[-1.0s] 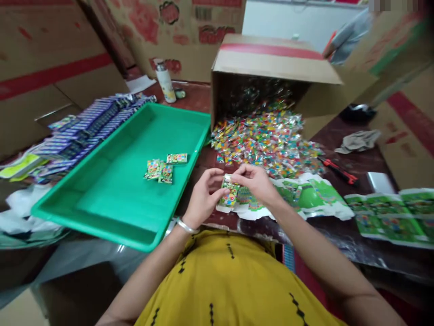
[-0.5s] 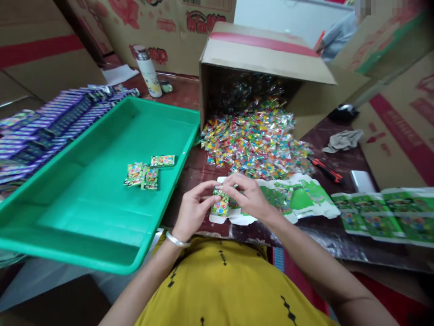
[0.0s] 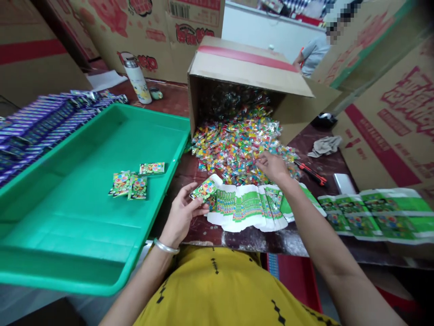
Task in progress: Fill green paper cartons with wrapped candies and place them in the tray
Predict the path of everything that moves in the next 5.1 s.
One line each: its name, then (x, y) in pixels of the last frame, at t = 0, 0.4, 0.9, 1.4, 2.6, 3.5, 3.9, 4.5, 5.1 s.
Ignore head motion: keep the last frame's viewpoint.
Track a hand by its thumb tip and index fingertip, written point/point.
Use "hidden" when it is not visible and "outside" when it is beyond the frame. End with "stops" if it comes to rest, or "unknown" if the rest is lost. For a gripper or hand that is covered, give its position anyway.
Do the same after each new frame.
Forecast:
green paper carton: (205, 190) (210, 197) (216, 197) (212, 201) (214, 208) (143, 170) stops
green paper carton: hidden hidden hidden hidden hidden (214, 197) (217, 217) (217, 213) (218, 209)
wrapped candy: hidden (244, 155) (216, 181) hidden hidden hidden hidden hidden hidden
left hand: (205, 197)/(198, 187) (212, 204)/(209, 195) (215, 203)/(212, 199) (215, 208)/(209, 190) (211, 205)/(209, 192) (212, 206)/(206, 200) (220, 221)/(225, 202) (225, 221)/(229, 209) (217, 211)/(213, 193)
right hand: (257, 165)/(259, 160) (246, 156)/(241, 152) (221, 172)/(223, 173) (215, 195)/(214, 183) (223, 188)/(219, 190) (221, 182)/(223, 184) (224, 208)/(219, 192) (224, 216)/(231, 211) (221, 199)/(222, 193)

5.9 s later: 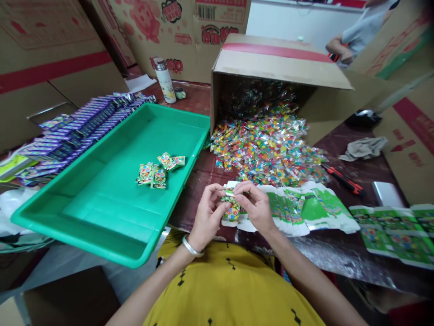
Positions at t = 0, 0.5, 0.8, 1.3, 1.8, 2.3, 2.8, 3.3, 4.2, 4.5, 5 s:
green paper carton: (231, 207) (231, 207) (229, 201) (232, 193) (234, 194) (234, 193) (235, 201) (231, 201) (177, 151) stops
wrapped candy: hidden hidden hidden (262, 162) (245, 177) hidden hidden hidden hidden hidden hidden
left hand: (230, 203)/(224, 190) (230, 204)/(231, 188) (226, 198)/(218, 193) (227, 198)/(225, 193) (233, 203)/(232, 192) (235, 200)/(233, 191) (236, 203)/(232, 188) (234, 203)/(225, 186) (222, 196)/(212, 181) (226, 212)/(219, 187) (229, 206)/(223, 197)
right hand: (235, 195)/(237, 194) (235, 191)/(237, 198) (251, 179)/(248, 176) (266, 160)/(263, 161) (249, 170)/(249, 174) (241, 171)/(239, 168) (240, 191)/(238, 190) (233, 189)/(237, 187) (238, 185)/(238, 183) (229, 190)/(230, 185) (229, 190)/(232, 191)

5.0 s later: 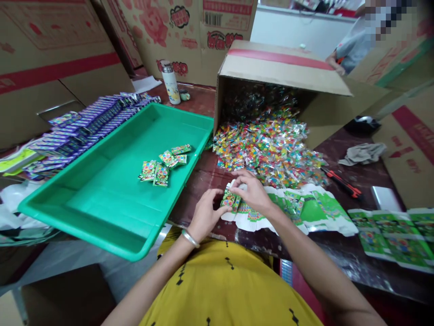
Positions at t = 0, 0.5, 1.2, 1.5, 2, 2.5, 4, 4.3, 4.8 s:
green paper carton: (231, 199) (235, 208) (229, 198) (234, 203) (230, 205) (230, 205) (229, 189) (231, 193) (232, 201)
left hand: (230, 204)/(225, 195) (240, 215)/(243, 202) (229, 197)/(220, 184) (230, 202)/(229, 188) (230, 201)/(223, 190) (229, 202)/(229, 187) (235, 197)/(221, 173) (234, 200)/(227, 180) (233, 198)/(224, 187)
right hand: (231, 189)/(233, 189) (237, 205)/(244, 205) (235, 194)/(241, 189) (238, 194)/(238, 189) (233, 194)/(238, 193) (235, 191)/(238, 199) (239, 185)/(236, 177) (238, 188)/(235, 180) (235, 188)/(237, 184)

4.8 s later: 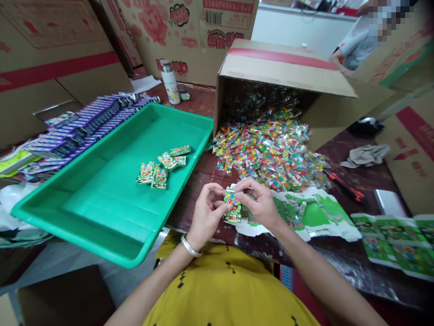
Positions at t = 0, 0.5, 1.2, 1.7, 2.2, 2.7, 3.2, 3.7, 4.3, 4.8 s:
green paper carton: (233, 206) (234, 205) (179, 150) stops
green paper carton: hidden hidden (227, 202) (235, 199) (234, 213) (237, 216) (235, 208) (236, 214) (232, 214) (226, 193)
left hand: (234, 204)/(223, 192) (234, 206)/(231, 188) (231, 215)/(223, 190) unknown
right hand: (235, 193)/(237, 190) (234, 189)/(237, 195) (233, 189)/(234, 186) (241, 185)/(242, 183) (235, 212)/(241, 203) (243, 216)/(250, 217) (241, 199)/(241, 191) (241, 197)/(243, 195) (236, 198)/(238, 204) (242, 172)/(241, 172)

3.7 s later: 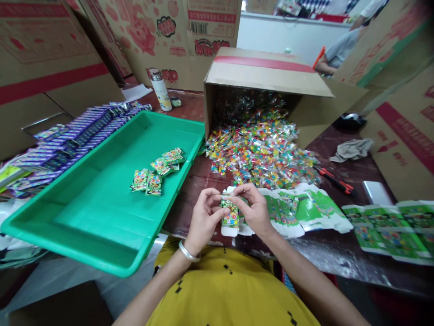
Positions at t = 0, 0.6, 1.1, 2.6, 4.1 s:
green paper carton: (230, 214) (226, 214) (220, 194) (222, 205) (179, 163)
left hand: (230, 209)/(220, 196) (228, 211)/(226, 197) (214, 197)/(207, 189) (226, 209)/(221, 194) (179, 171)/(187, 168)
right hand: (233, 197)/(236, 195) (229, 199)/(231, 204) (235, 172)/(235, 173) (228, 196)/(226, 195) (239, 188)/(240, 168)

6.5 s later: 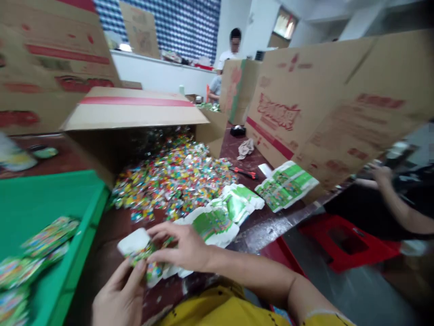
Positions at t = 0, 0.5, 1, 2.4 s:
green paper carton: (149, 259) (149, 265) (149, 277) (138, 252)
right hand: (148, 264)/(148, 232) (153, 251)/(150, 240) (147, 252)/(154, 247) (166, 200)/(163, 195)

